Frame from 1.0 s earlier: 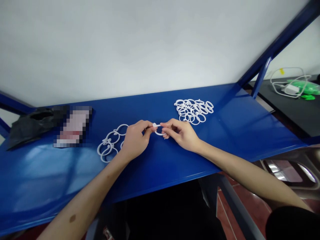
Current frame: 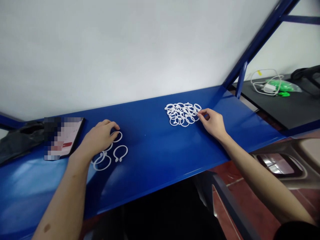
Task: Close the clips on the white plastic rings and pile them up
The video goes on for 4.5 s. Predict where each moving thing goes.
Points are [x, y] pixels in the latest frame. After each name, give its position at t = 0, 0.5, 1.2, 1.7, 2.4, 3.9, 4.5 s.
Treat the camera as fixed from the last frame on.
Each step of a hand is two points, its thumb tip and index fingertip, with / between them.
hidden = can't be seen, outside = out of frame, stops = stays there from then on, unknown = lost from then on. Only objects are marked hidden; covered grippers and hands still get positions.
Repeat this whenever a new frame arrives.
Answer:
white plastic clip ring: [117, 136] [127, 129] [150, 129] [149, 131] [149, 132] [201, 115] [201, 115]
white plastic clip ring: [121, 152] [121, 152] hidden hidden hidden [138, 135] [142, 130]
left hand: [119, 131]/[119, 130] [124, 125]/[123, 125] [147, 131]/[146, 126] [146, 129]/[145, 134] [144, 130]/[143, 136] [137, 131]/[134, 132] [138, 130]/[140, 120]
right hand: [199, 114]/[199, 114] [202, 111]/[201, 110] [151, 128]/[147, 119] [150, 129]/[149, 127] [152, 130]/[151, 133] [206, 106]/[204, 103] [147, 125]/[148, 127]

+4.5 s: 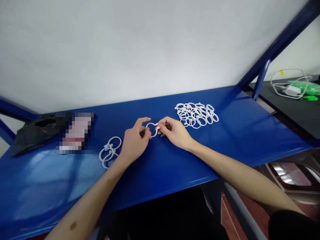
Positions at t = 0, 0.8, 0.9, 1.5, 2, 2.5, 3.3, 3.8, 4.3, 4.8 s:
white plastic clip ring: [151, 130] [157, 130] [157, 131] [158, 135] [196, 109] [197, 110] hidden hidden hidden hidden
white plastic clip ring: [114, 143] [114, 143] [114, 143] [114, 143] [114, 143] [117, 139] [152, 135] [159, 129] [160, 135] [160, 137]
left hand: [147, 129]/[150, 120] [153, 127]/[155, 125] [154, 127]/[155, 125] [153, 131]/[160, 129] [119, 128]/[121, 119] [119, 134]/[119, 131] [150, 131]/[147, 131] [153, 129]/[155, 129] [153, 131]/[154, 135] [153, 132]/[155, 136]
right hand: [157, 126]/[157, 127] [159, 127]/[157, 127] [158, 128]/[157, 128] [161, 135]/[158, 138] [193, 109]/[190, 110] [196, 110]/[193, 109] [158, 139]/[149, 136] [160, 133]/[157, 126] [161, 133]/[160, 135] [161, 135]/[160, 138]

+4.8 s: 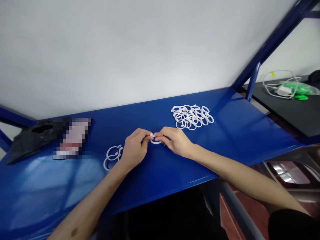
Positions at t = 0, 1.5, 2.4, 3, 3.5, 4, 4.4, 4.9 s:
white plastic clip ring: [156, 139] [188, 109] hidden hidden hidden hidden hidden hidden
white plastic clip ring: [114, 153] [132, 138] [153, 135] [158, 135] [202, 109] hidden hidden hidden
white plastic clip ring: [110, 163] [110, 163] hidden hidden [130, 150] [139, 142] [152, 135] [155, 138]
left hand: [150, 134]/[152, 138] [132, 132]/[128, 134] [150, 132]/[150, 133] [150, 135]/[151, 134] [130, 146]/[131, 141] [139, 137]/[137, 139] [147, 133]/[143, 137] [152, 134]/[151, 140]
right hand: [157, 137]/[156, 140] [186, 108]/[186, 108] [157, 134]/[154, 132] [159, 131]/[153, 131] [200, 106]/[196, 107] [192, 103]/[189, 104] [156, 136]/[157, 132] [159, 137]/[156, 138]

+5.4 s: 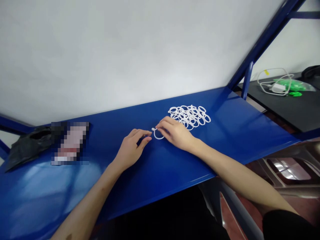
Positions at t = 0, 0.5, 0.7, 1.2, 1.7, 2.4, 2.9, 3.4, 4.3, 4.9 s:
white plastic clip ring: [158, 133] [187, 104] [184, 108] [185, 107] [184, 109] [183, 108] hidden hidden hidden hidden
right hand: [159, 129]/[156, 129] [189, 100]/[186, 100] [185, 104]/[182, 104] [185, 104]/[181, 104] [179, 106]/[177, 108] [153, 149]/[152, 140] [176, 115]/[182, 106] [169, 123]/[175, 107] [170, 119]/[175, 107] [171, 119]/[176, 109]

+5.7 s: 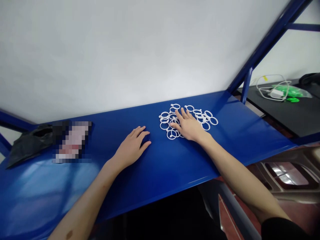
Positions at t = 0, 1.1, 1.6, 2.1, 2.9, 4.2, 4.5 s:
small stack of white rings: hidden hidden hidden [178, 133] [173, 134] [160, 141] [160, 141]
left hand: [150, 141]/[149, 133] [179, 127]/[174, 113] [158, 127]/[155, 120] [164, 137]/[166, 132] [167, 140]/[166, 139] [157, 149]/[160, 147] [158, 149]/[162, 147]
right hand: [169, 124]/[175, 111] [181, 113]/[186, 106] [176, 117]/[171, 118] [182, 123]/[182, 125] [182, 129]/[185, 131] [160, 140]/[161, 136] [161, 138]/[162, 139]

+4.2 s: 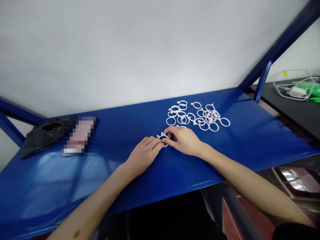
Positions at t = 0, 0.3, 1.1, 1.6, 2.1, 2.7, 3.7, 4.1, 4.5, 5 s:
small stack of white rings: [163, 140] [163, 140] [164, 140] [163, 139] [160, 140] [144, 125] [117, 123] stops
pair of white plastic rings: hidden hidden hidden hidden hidden hidden [186, 121] [184, 121] [161, 135] [159, 140]
left hand: [159, 148]/[163, 146] [160, 148]/[165, 147] [163, 148]/[165, 146] [162, 147]/[165, 146] [161, 146]/[156, 150] [143, 132]/[147, 130] [145, 133]/[145, 130] [147, 136]/[148, 132] [156, 142]/[156, 131] [157, 145]/[160, 135]
right hand: [163, 139]/[164, 134] [165, 137]/[166, 138] [165, 136]/[170, 139] [165, 146]/[166, 144] [164, 145]/[165, 148] [166, 134]/[162, 125] [182, 122]/[185, 124] [183, 122]/[184, 124] [166, 140]/[166, 141] [165, 145]/[164, 148]

